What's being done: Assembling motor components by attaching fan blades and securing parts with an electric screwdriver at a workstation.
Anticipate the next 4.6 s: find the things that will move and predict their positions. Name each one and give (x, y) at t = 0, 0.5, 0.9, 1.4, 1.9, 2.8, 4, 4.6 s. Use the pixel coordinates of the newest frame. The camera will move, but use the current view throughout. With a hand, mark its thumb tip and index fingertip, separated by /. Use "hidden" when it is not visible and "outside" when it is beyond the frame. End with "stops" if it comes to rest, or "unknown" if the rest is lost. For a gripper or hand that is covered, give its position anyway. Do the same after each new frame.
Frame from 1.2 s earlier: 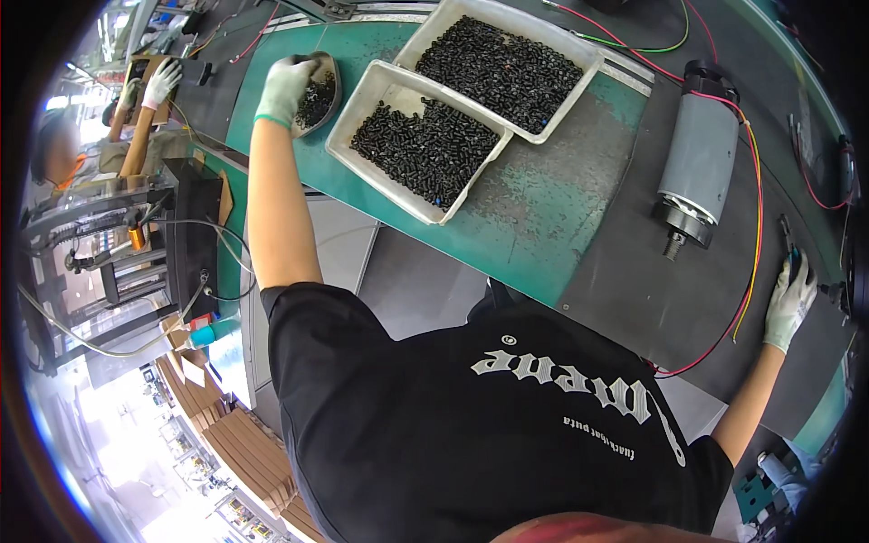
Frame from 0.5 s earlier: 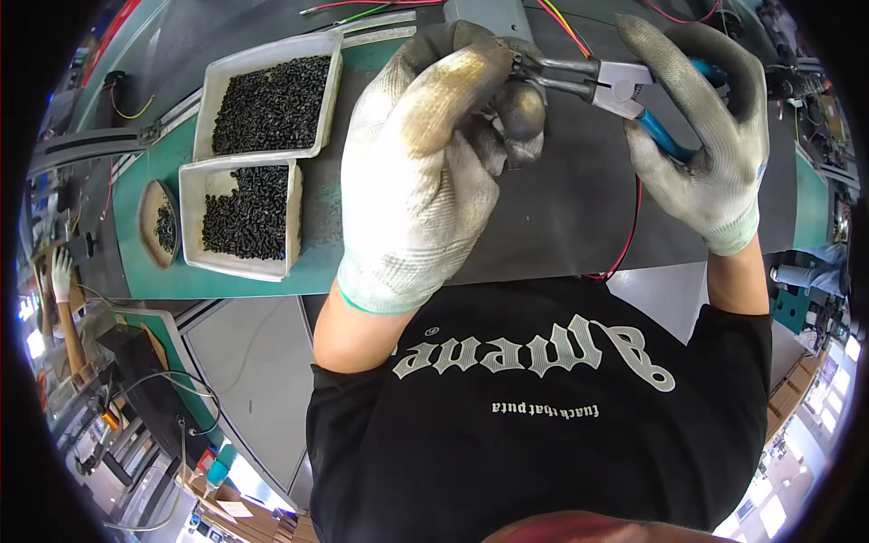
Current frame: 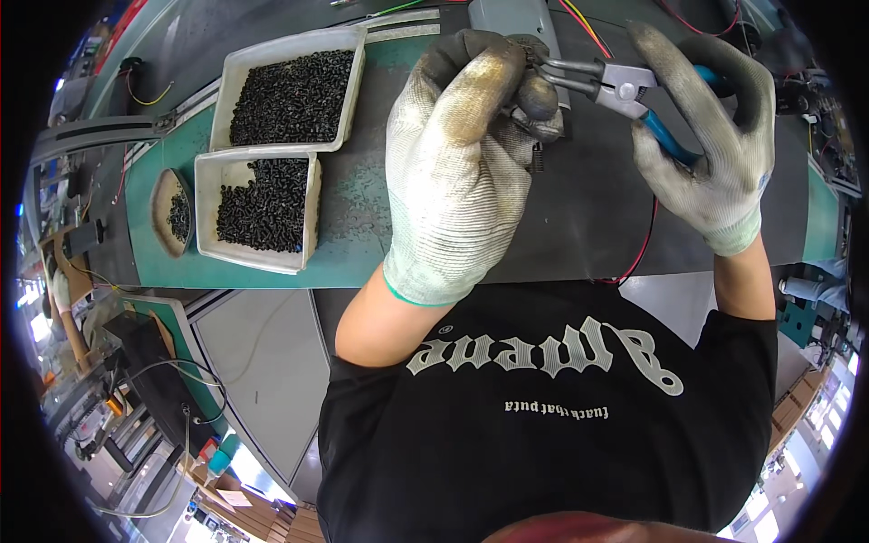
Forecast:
grey cylindrical motor with fan and red and yellow wires: (516, 34) (516, 34) (543, 76) (619, 120) (614, 152) outside outside outside
blue-handled circlip pliers: (638, 95) (646, 8) (680, 39) (754, 127) (730, 50) (676, 90) stops
grey cylindrical motor with red and green wires: hidden hidden outside outside outside outside outside (503, 38)
small black retaining ring: (534, 62) (564, 74) (591, 85) (622, 101) (625, 144) hidden hidden hidden
left hand: (480, 55)/(506, 34) outside outside (649, 239)/(640, 35) (632, 270)/(641, 119) (489, 233)/(481, 211) (486, 165)/(455, 130) (587, 296)/(578, 259)
right hand: (656, 113)/(637, 36) (631, 12)/outside (676, 73)/(646, 34) (787, 130)/(763, 63) (680, 47)/outside outside outside (591, 133)/(597, 155)

